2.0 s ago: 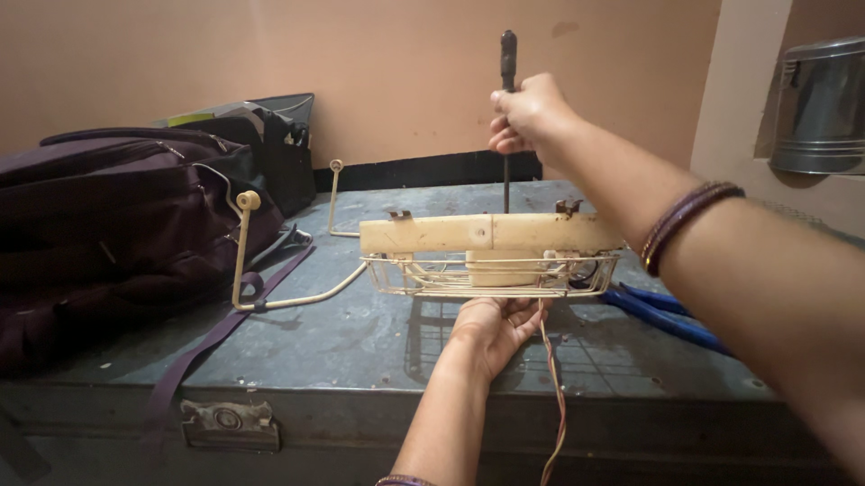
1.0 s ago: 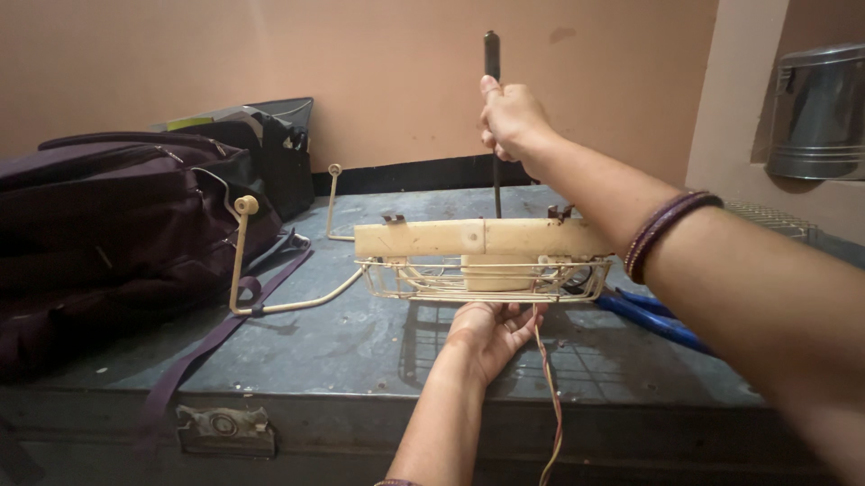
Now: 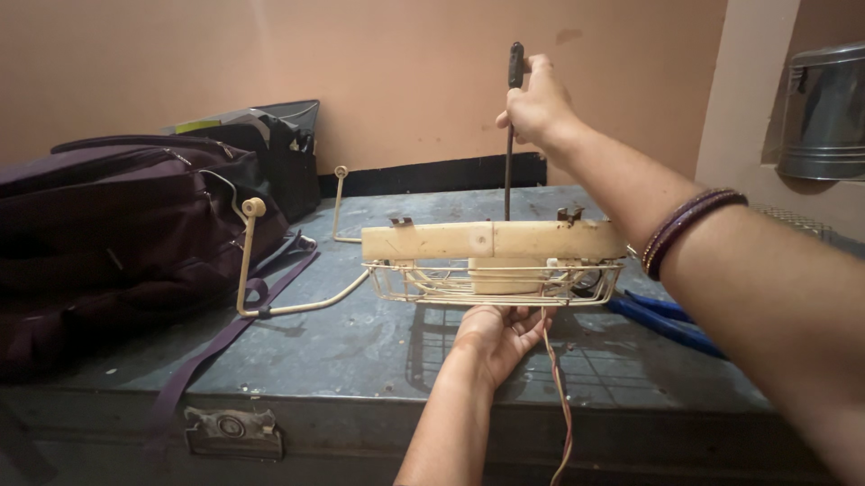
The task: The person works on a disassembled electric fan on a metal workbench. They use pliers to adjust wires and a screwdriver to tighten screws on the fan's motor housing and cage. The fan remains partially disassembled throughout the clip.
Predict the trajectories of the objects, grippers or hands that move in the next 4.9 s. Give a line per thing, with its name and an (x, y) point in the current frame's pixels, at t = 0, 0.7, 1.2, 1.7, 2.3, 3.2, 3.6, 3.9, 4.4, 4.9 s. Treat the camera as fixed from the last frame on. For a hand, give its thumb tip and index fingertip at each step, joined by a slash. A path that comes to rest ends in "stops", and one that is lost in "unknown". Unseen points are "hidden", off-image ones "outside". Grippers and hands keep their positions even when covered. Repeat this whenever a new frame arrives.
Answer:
right hand: (517, 94)/(523, 63) (503, 82)/(520, 74) (493, 85)/(506, 96) (503, 88)/(511, 83) (509, 87)/(522, 68) (507, 86)/(505, 105) (501, 95)/(520, 98) (503, 92)/(510, 103) stops

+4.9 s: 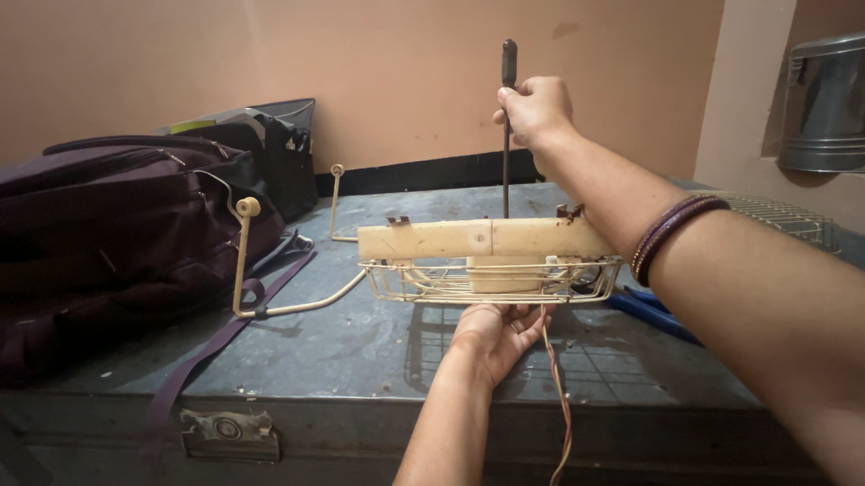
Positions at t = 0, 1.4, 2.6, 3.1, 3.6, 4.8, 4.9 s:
right hand: (501, 92)/(503, 105) (498, 92)/(513, 99) (507, 96)/(524, 103) (506, 93)/(523, 102) (513, 91)/(510, 106) (508, 89)/(525, 98) (498, 91)/(532, 89)

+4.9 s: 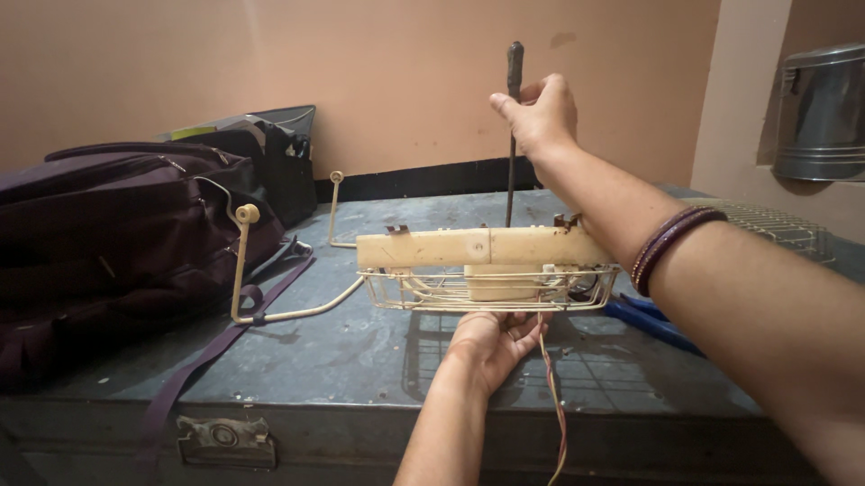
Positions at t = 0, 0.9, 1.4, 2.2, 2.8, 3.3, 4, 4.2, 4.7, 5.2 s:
right hand: (495, 97)/(528, 96) (500, 93)/(508, 105) (506, 90)/(510, 100) (510, 86)/(511, 100) (514, 88)/(510, 103) (508, 88)/(504, 102) (506, 89)/(505, 103) stops

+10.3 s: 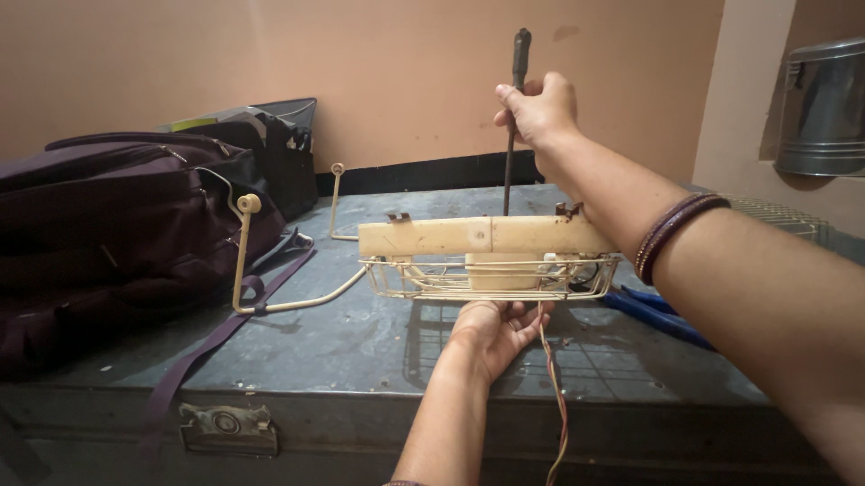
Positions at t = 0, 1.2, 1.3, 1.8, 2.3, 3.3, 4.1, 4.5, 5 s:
long dark screwdriver: (512, 121) (515, 126) (513, 125) (507, 124) (508, 125) (629, 199) hidden hidden hidden
right hand: (503, 88)/(515, 96) (518, 82)/(509, 92) (508, 82)/(513, 92) (503, 83)/(499, 99) (506, 84)/(500, 97) (605, 150)/(606, 162) (618, 260)/(624, 250) (608, 269)/(618, 253) (603, 271)/(614, 259)

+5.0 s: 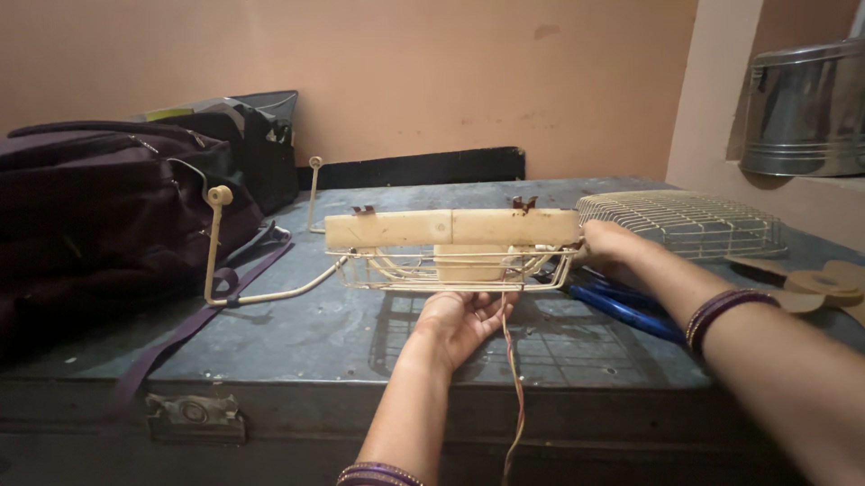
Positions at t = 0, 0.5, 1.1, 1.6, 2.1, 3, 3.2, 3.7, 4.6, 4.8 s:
right hand: (570, 266)/(581, 254) (482, 188)/(506, 191) (480, 232)/(490, 230) (481, 235)/(482, 232) stops

